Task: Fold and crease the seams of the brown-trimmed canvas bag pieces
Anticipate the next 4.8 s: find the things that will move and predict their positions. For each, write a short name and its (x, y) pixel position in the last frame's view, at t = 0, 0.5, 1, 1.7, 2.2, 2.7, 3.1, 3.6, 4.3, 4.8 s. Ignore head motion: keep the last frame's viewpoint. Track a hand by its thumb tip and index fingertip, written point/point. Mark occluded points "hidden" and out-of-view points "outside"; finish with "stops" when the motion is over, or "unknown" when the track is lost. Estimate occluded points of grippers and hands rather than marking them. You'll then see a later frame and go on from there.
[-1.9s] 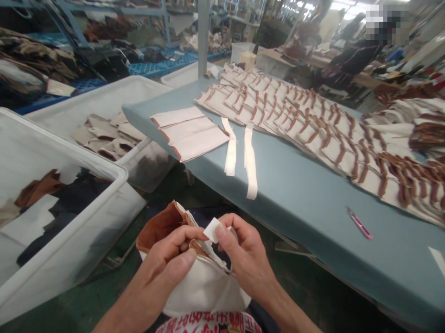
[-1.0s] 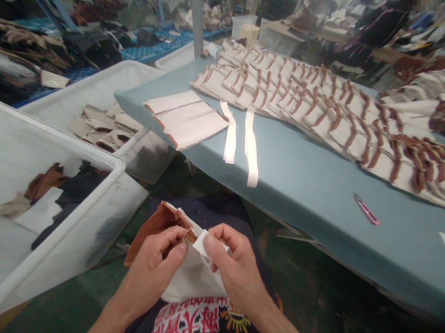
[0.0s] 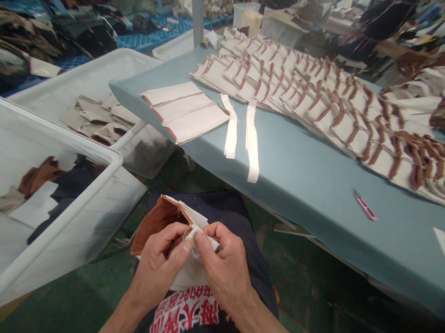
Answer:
cream canvas bag piece with brown lining: (175, 240) (175, 238) (178, 248) (195, 259) (198, 262) (202, 261) (207, 257) (210, 261) (208, 264) (221, 267)
white tape strip: (200, 240) (202, 237) (211, 266) (212, 288) (215, 276) (216, 276) (216, 281) (217, 288) (211, 297) (196, 295)
left hand: (193, 237)/(197, 241) (188, 233)/(194, 242) (181, 230)/(185, 245) (194, 255)/(192, 279) (202, 239)/(201, 260) (198, 241)/(207, 249) (199, 247)/(215, 246) (194, 248)/(208, 252) (214, 256)/(201, 275) (208, 292)/outside
right hand: (197, 234)/(197, 248) (196, 231)/(196, 246) (223, 274)/(226, 296) (186, 278)/(212, 256) (211, 235)/(218, 250) (216, 244)/(224, 250) (217, 248)/(222, 250) (222, 252)/(223, 258) (223, 256)/(218, 263) (232, 265)/(237, 241)

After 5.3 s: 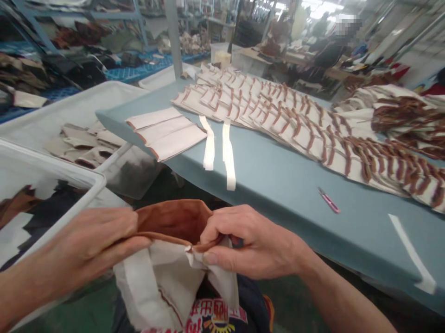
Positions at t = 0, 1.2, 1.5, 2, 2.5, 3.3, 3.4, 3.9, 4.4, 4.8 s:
cream canvas bag piece with brown lining: (177, 264) (187, 264) (188, 261) (183, 260) (183, 260) (180, 266) (178, 265) (181, 269) (169, 274) (182, 267)
left hand: (146, 237)/(132, 251) (186, 227)/(182, 247) (187, 220)/(182, 240) (183, 226)/(187, 245) (184, 227)/(187, 246) (197, 235)/(178, 252) (193, 237)/(178, 255) (176, 227)/(167, 250) (159, 238)/(162, 253) (162, 235)/(156, 251)
right hand: (198, 255)/(206, 258) (193, 245)/(205, 237) (203, 221)/(205, 219) (197, 230)/(200, 236) (195, 232)/(200, 238) (203, 230)/(205, 236) (199, 224)/(202, 230) (170, 246)/(193, 236) (171, 241)/(182, 244) (183, 234)/(188, 239)

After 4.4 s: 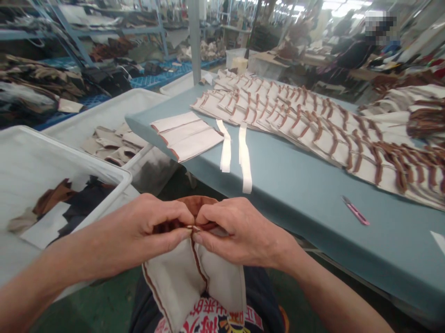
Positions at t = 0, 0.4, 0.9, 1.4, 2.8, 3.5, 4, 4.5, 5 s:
cream canvas bag piece with brown lining: (196, 264) (208, 259) (219, 252) (227, 256) (214, 257) (216, 258) (249, 264) (240, 258) (241, 261)
right hand: (197, 234)/(207, 238) (207, 228)/(213, 234) (218, 228)/(226, 231) (224, 240)/(232, 239) (214, 263)/(223, 254) (237, 244)/(246, 258) (235, 227)/(245, 232) (235, 231)/(246, 235) (227, 257)/(244, 245)

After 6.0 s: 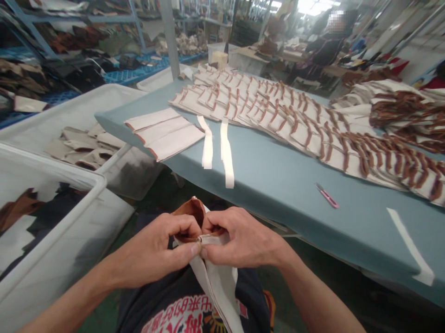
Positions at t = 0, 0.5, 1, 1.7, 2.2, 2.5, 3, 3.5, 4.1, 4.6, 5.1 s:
cream canvas bag piece with brown lining: (211, 264) (208, 260) (208, 255) (208, 260) (211, 266) (212, 263) (212, 262) (211, 255) (211, 259) (211, 261) (210, 263)
left hand: (198, 244)/(191, 256) (194, 242)/(191, 256) (196, 239)/(200, 255) (196, 236)/(195, 255) (202, 243)/(194, 261) (212, 243)/(195, 259) (210, 243)/(192, 256) (203, 231)/(195, 254) (205, 241)/(198, 262) (207, 252)/(196, 260) (203, 259)/(190, 271)
right hand: (203, 253)/(217, 241) (202, 247)/(211, 244) (210, 240)/(209, 241) (204, 242)/(213, 245) (207, 252)/(219, 251) (203, 251)/(217, 249) (210, 243)/(217, 246) (207, 242)/(209, 232) (201, 257)/(210, 248) (205, 252)/(215, 247) (203, 264)/(215, 252)

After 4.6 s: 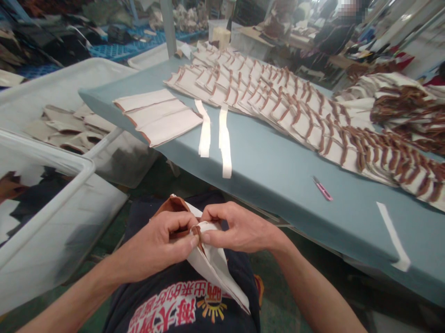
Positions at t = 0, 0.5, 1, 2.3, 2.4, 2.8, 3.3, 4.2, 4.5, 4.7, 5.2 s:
cream canvas bag piece with brown lining: (205, 250) (204, 252) (203, 252) (192, 243) (193, 243) (196, 241) (197, 245) (195, 255) (196, 252) (196, 249) (200, 254)
left hand: (201, 241)/(190, 249) (197, 249)/(182, 259) (187, 232)/(183, 245) (188, 220)/(183, 239) (188, 224)/(182, 241) (183, 231)/(193, 233) (191, 227)/(199, 230) (194, 230)/(182, 252) (193, 230)/(183, 250) (193, 229)/(180, 248) (187, 230)/(184, 242)
right hand: (199, 241)/(210, 237) (197, 253)/(209, 241) (202, 237)/(208, 233) (183, 225)/(213, 236) (184, 227)/(213, 236) (190, 228)/(212, 241) (197, 214)/(208, 236) (200, 240)/(210, 248) (203, 238)/(210, 246) (197, 237)/(205, 246) (190, 239)/(197, 249)

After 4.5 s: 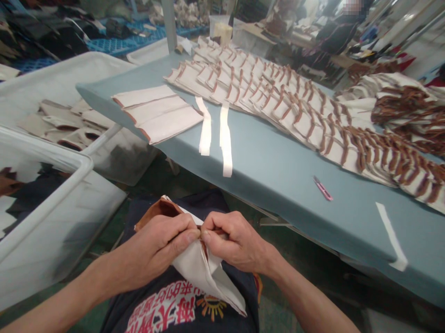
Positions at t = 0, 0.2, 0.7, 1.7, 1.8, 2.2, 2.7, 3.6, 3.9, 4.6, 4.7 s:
cream canvas bag piece with brown lining: (196, 252) (196, 249) (201, 254) (205, 247) (205, 250) (208, 259) (209, 260) (200, 247) (190, 238) (184, 241) (187, 243)
left hand: (194, 229)/(183, 250) (194, 228)/(180, 247) (188, 230)/(184, 242) (196, 228)/(184, 246) (201, 232)/(184, 248) (205, 246)/(181, 260) (200, 235)/(179, 254) (202, 237)/(177, 252) (203, 234)/(177, 251) (200, 236)/(172, 249) (200, 239)/(173, 249)
right hand: (203, 238)/(211, 245) (198, 236)/(206, 246) (191, 239)/(197, 249) (205, 227)/(207, 231) (206, 228)/(209, 234) (202, 240)/(214, 243) (205, 238)/(219, 239) (205, 228)/(219, 232) (200, 220)/(214, 228) (192, 233)/(207, 234) (195, 239)/(209, 236)

